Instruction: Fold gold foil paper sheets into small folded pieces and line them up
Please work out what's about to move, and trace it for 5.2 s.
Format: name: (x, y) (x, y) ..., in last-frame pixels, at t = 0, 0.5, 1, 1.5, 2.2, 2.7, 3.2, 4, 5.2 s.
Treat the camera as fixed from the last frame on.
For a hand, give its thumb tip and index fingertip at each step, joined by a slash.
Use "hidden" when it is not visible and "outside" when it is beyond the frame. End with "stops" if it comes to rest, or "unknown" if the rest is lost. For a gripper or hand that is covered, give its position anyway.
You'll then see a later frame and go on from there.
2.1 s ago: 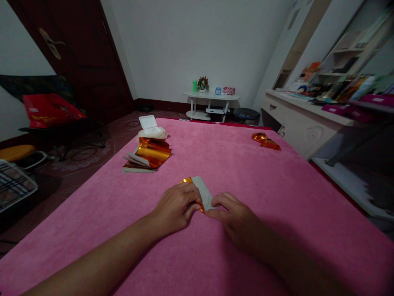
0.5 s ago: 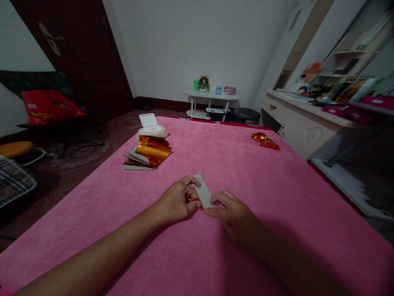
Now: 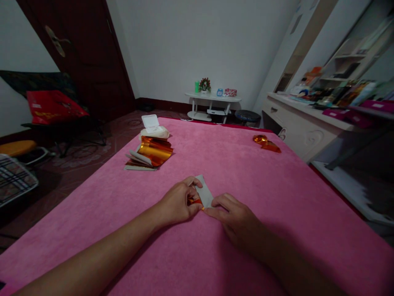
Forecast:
gold foil paper sheet with grey back: (201, 192) (201, 193) (200, 193) (200, 193) (198, 192) (198, 192) (207, 190) (210, 189) (207, 185)
left hand: (200, 207)/(199, 210) (199, 202)/(193, 206) (199, 202)/(192, 204) (195, 201)/(193, 205) (189, 198)/(190, 198) (195, 200)/(193, 198) (207, 196)/(204, 192) (205, 202)/(205, 199) (206, 210)/(212, 205)
right hand: (221, 216)/(203, 214) (222, 217)/(205, 217) (220, 215)/(204, 216) (218, 216)/(203, 214) (216, 217)/(198, 210) (221, 215)/(204, 213) (222, 204)/(213, 205) (221, 206)/(214, 210) (213, 197)/(210, 191)

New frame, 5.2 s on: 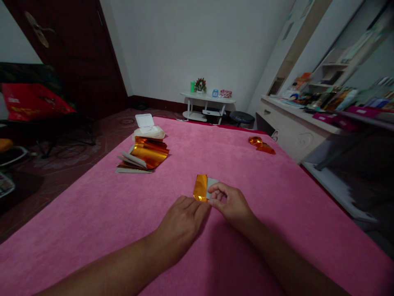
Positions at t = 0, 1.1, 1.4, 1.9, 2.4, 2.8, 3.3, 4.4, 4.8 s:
left hand: (204, 216)/(211, 209) (208, 216)/(212, 214) (207, 216)/(212, 211) (200, 212)/(212, 209) (199, 214)/(211, 213) (202, 217)/(210, 219) (196, 215)/(213, 213) (206, 217)/(211, 219) (200, 215)/(213, 212)
right hand: (211, 201)/(208, 195) (215, 202)/(215, 202) (213, 200)/(215, 202) (212, 200)/(215, 203) (214, 205)/(215, 207) (216, 208)/(214, 212) (218, 209)/(215, 214) (213, 198)/(214, 202) (214, 201)/(214, 204)

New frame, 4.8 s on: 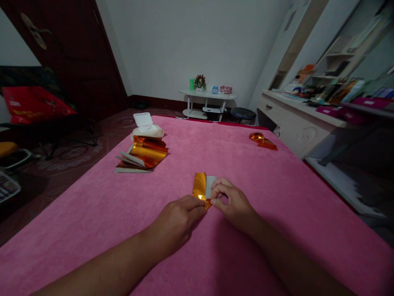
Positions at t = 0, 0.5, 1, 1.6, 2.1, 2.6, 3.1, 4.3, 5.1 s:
gold foil paper sheet with grey back: (204, 188) (205, 190) (206, 190) (205, 191) (204, 190) (200, 195) (202, 198) stops
left hand: (200, 214)/(213, 211) (197, 210)/(209, 211) (200, 205)/(206, 193) (204, 210)/(208, 212) (203, 210)/(209, 213) (207, 222)/(204, 227) (204, 222)/(210, 222) (204, 213)/(204, 218) (201, 210)/(202, 216)
right hand: (214, 199)/(215, 202) (214, 208)/(209, 211) (214, 207)/(210, 211) (212, 204)/(214, 210) (214, 210)/(212, 208) (225, 231)/(213, 226) (224, 236)/(210, 231) (227, 239)/(214, 226) (224, 237)/(210, 221)

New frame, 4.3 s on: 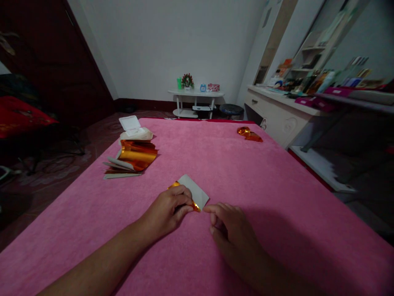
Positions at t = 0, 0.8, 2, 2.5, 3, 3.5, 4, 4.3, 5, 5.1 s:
gold foil paper sheet with grey back: (192, 192) (193, 194) (193, 192) (191, 194) (191, 193) (190, 193) (187, 192) (187, 191) (205, 166) (206, 167)
left hand: (195, 207)/(195, 212) (192, 204)/(193, 211) (192, 205)/(190, 212) (189, 204)/(186, 212) (189, 205)/(183, 208) (186, 205)/(182, 201) (188, 206)/(181, 188) (191, 205)/(174, 174) (205, 183)/(203, 195) (205, 184)/(203, 196)
right hand: (217, 228)/(205, 218) (214, 227)/(201, 214) (204, 209)/(202, 214) (203, 208)/(203, 214) (203, 207)/(203, 214) (202, 208)/(204, 212) (191, 198)/(191, 181) (194, 201)/(195, 201) (201, 171)/(203, 175) (201, 171)/(204, 176)

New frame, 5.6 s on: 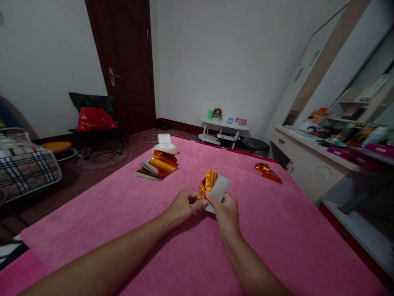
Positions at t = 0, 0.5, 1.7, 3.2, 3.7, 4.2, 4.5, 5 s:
gold foil paper sheet with grey back: (214, 189) (208, 193) (202, 202) (201, 198) (201, 198) (202, 197) (202, 200) (206, 198)
left hand: (209, 203)/(201, 210) (200, 190)/(193, 202) (194, 208)/(188, 203) unknown
right hand: (208, 192)/(209, 195) (201, 196)/(203, 197) (216, 197)/(212, 191) (205, 208)/(203, 212) (204, 208)/(202, 212) (196, 219)/(197, 202) (182, 257)/(200, 217) (183, 216)/(195, 194)

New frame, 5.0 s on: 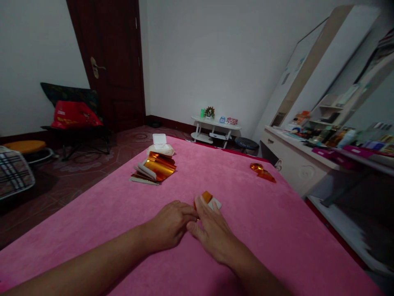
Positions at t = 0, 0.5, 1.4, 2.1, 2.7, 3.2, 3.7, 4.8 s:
gold foil paper sheet with grey back: (210, 201) (205, 201) (206, 202) (208, 203) (209, 202) (210, 220) (194, 220) (205, 231)
left hand: (193, 227)/(198, 226) (192, 223)/(200, 225) (191, 224)/(195, 225) (200, 205)/(193, 208) (200, 203)/(201, 208) (208, 196)/(199, 203) (201, 201)/(188, 206) (200, 236)/(205, 233)
right hand: (188, 223)/(198, 197) (204, 223)/(195, 204) (202, 229)/(197, 209) (202, 229)/(197, 209) (216, 212)/(209, 196) (208, 196)/(209, 201) (208, 202)/(207, 204) (215, 239)/(202, 239)

